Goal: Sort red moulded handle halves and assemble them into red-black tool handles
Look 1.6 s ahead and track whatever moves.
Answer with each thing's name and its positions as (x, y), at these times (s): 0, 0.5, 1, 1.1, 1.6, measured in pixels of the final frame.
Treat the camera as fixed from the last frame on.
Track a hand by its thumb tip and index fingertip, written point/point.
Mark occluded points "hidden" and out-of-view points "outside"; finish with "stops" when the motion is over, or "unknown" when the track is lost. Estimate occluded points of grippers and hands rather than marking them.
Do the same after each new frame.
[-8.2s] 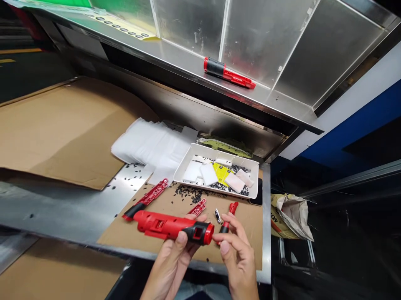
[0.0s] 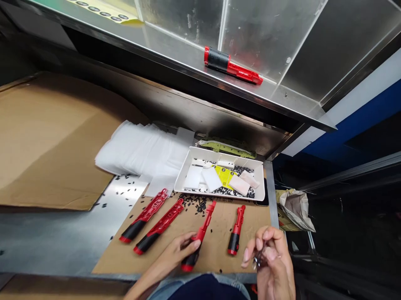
red and black handle half: (199, 238) (176, 241) (189, 226) (200, 223) (207, 227)
right hand: (271, 242)/(261, 241) (218, 256)/(216, 252) (220, 260)/(224, 280) (223, 257)/(224, 278) (222, 261)/(214, 285)

